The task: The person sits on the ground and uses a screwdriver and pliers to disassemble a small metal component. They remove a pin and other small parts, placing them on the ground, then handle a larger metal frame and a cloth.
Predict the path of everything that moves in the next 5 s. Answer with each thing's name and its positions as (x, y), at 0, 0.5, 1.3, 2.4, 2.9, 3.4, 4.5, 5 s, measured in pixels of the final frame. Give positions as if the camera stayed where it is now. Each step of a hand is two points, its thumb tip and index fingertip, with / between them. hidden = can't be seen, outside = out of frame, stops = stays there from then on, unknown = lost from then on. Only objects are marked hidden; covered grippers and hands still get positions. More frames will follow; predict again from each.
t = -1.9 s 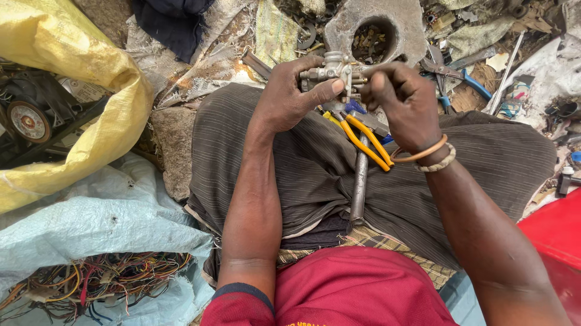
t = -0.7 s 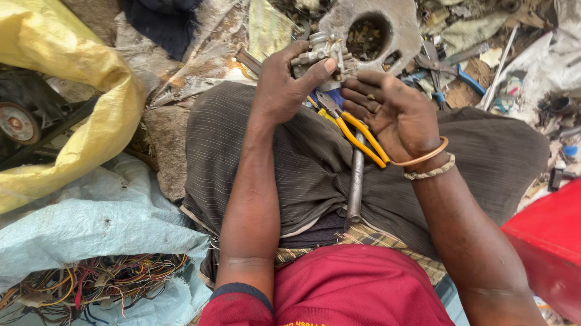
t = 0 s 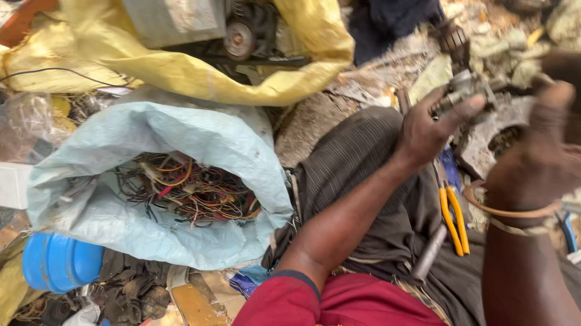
silver carburetor body: (465, 94) (437, 143) (401, 177) (478, 254) (501, 264) (492, 245) (460, 207) (454, 204)
round metal cap: hidden hidden hidden hidden hidden (470, 262) (473, 225) (457, 222)
left hand: (471, 109)/(460, 96) (430, 170)/(416, 127) (236, 133)/(236, 141) (466, 265)/(474, 214) (492, 295)/(508, 241) (473, 288)/(492, 221) (483, 219)/(461, 182) (478, 219)/(457, 180)
right hand: (555, 93)/(538, 62) (487, 130)/(448, 122) (436, 152)/(396, 152) (449, 257)/(507, 240) (480, 274)/(508, 244) (516, 256)/(485, 234) (462, 229)/(468, 216) (460, 221)/(457, 217)

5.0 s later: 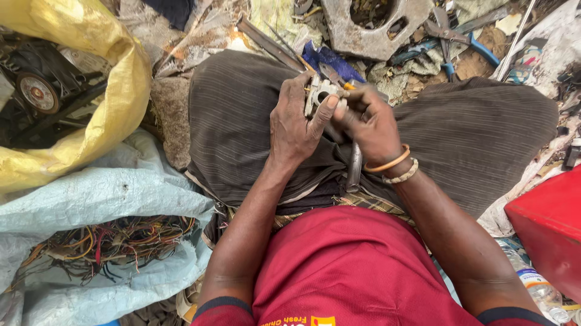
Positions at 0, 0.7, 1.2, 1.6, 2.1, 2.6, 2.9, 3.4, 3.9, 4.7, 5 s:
silver carburetor body: (322, 98) (322, 95) (323, 92) (323, 92) (324, 93) (324, 95) (317, 94) (254, 114) (241, 116) (234, 123) (233, 123)
round metal cap: (341, 110) (340, 107) hidden hidden hidden (354, 117) (360, 119) hidden hidden (232, 45) (268, 45)
left hand: (333, 100)/(311, 74) (334, 97)/(308, 72) (335, 97)/(310, 70) (335, 97)/(310, 68) (336, 99)/(310, 70) (331, 96)/(310, 69) (320, 94)/(308, 69) (223, 115)/(255, 91) (208, 111)/(251, 92) (197, 114)/(244, 98) (196, 118)/(243, 100)
right hand: (339, 109)/(343, 105) (344, 101)/(339, 101) (342, 106)/(336, 94) (347, 105)/(338, 103) (345, 105)/(341, 100) (367, 94)/(349, 93) (360, 96)/(347, 98) (328, 72)/(336, 66) (331, 66)/(336, 54) outside (252, 68)/(262, 14)

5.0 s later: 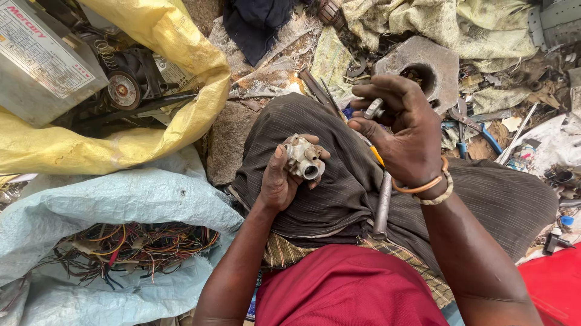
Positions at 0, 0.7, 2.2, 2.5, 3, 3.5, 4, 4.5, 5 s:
silver carburetor body: (303, 158) (299, 149) (417, 146) (408, 147) (404, 134) (412, 143) (363, 125) (397, 117) (432, 146)
left hand: (276, 148)/(313, 140) (272, 137)/(311, 132) (437, 148)/(419, 118) (427, 152)/(409, 123) (420, 139)/(402, 103) (409, 161)/(402, 127) (334, 235)/(336, 234) (410, 125)/(377, 99) (444, 166)/(426, 125)

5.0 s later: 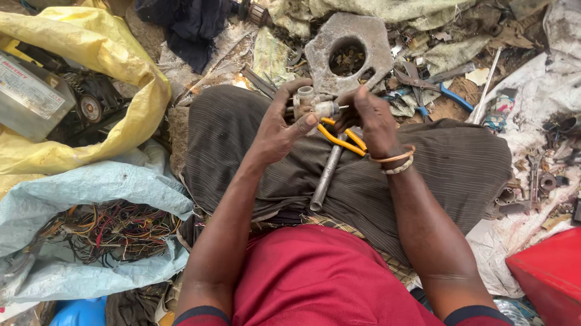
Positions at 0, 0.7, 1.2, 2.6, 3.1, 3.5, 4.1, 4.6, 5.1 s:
silver carburetor body: (309, 103) (320, 116) (318, 111) (322, 106) (320, 105) (321, 105) (303, 93) (287, 100) (280, 88)
small metal cap with wire: (331, 108) (329, 132) (328, 129) (328, 121) (326, 120) (327, 119) (335, 98) (335, 99) hidden
left hand: (315, 119)/(307, 86) (321, 122)/(326, 97) (323, 119)/(327, 95) (329, 106)/(333, 87) (328, 108)/(331, 90) (328, 109)/(331, 90) (289, 84)/(305, 77) (265, 84)/(290, 78) (255, 77)/(280, 76)
right hand: (358, 90)/(340, 105) (333, 113)/(322, 122) (335, 110)/(326, 109) (338, 103)/(327, 108) (337, 107)/(326, 108) (337, 104)/(325, 109) (341, 105)/(332, 90) (344, 105)/(335, 93) (269, 48)/(278, 26)

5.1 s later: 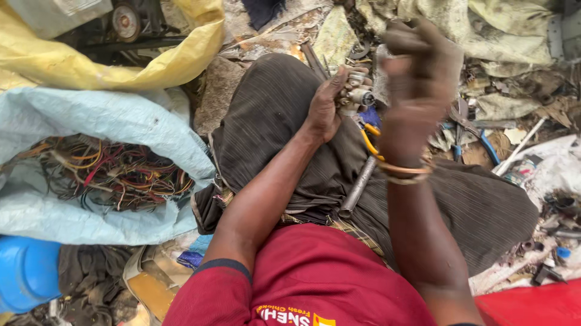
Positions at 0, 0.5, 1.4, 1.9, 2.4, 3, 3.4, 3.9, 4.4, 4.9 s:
silver carburetor body: (356, 89) (340, 93) (349, 81) (350, 94) (339, 91) (334, 95) (333, 93) (351, 100) (371, 111) (351, 56)
dark metal slide cylinder: hidden (335, 101) (380, 112) (392, 125) (384, 117) (413, 108) (401, 110) hidden hidden hidden
left hand: (337, 67)/(359, 76) (320, 63)/(358, 71) (349, 58)/(359, 59) (337, 63)/(362, 70) (324, 64)/(349, 70) (319, 64)/(348, 73) (316, 63)/(349, 72) (314, 76)/(355, 67) (322, 84)/(353, 69) (284, 72)/(310, 75)
right hand: (426, 62)/(449, 43) (384, 125)/(390, 120) (377, 122)/(390, 109) (406, 122)/(389, 107) (378, 124)/(395, 105) (394, 113)/(412, 96) (389, 117)/(407, 103) (382, 106)/(364, 95) (400, 104)/(376, 100) (380, 29)/(356, 36)

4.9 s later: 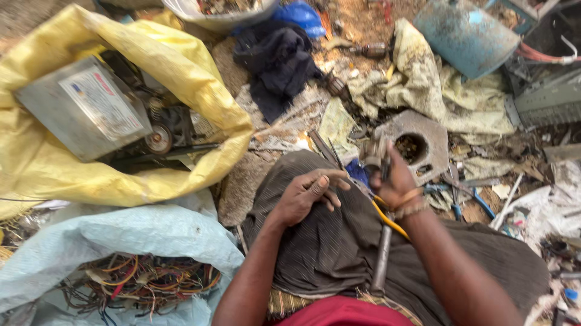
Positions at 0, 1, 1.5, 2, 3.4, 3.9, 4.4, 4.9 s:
silver carburetor body: (373, 152) (350, 90) hidden hidden hidden hidden hidden hidden
blue metal tank with frame: (468, 36) (468, 36) (468, 36) (468, 36) (468, 36) (464, 17) (535, 73) (460, 179)
left hand: (324, 178)/(343, 174) (319, 167)/(344, 172) (316, 163)/(343, 171) (311, 163)/(336, 171) (320, 171)/(324, 164) (317, 169)/(322, 165) (327, 163)/(332, 159) (337, 150)/(336, 147)
right hand: (396, 131)/(375, 136) (347, 106)/(344, 96) (317, 25)/(329, 17) (357, 152)/(358, 144) unknown

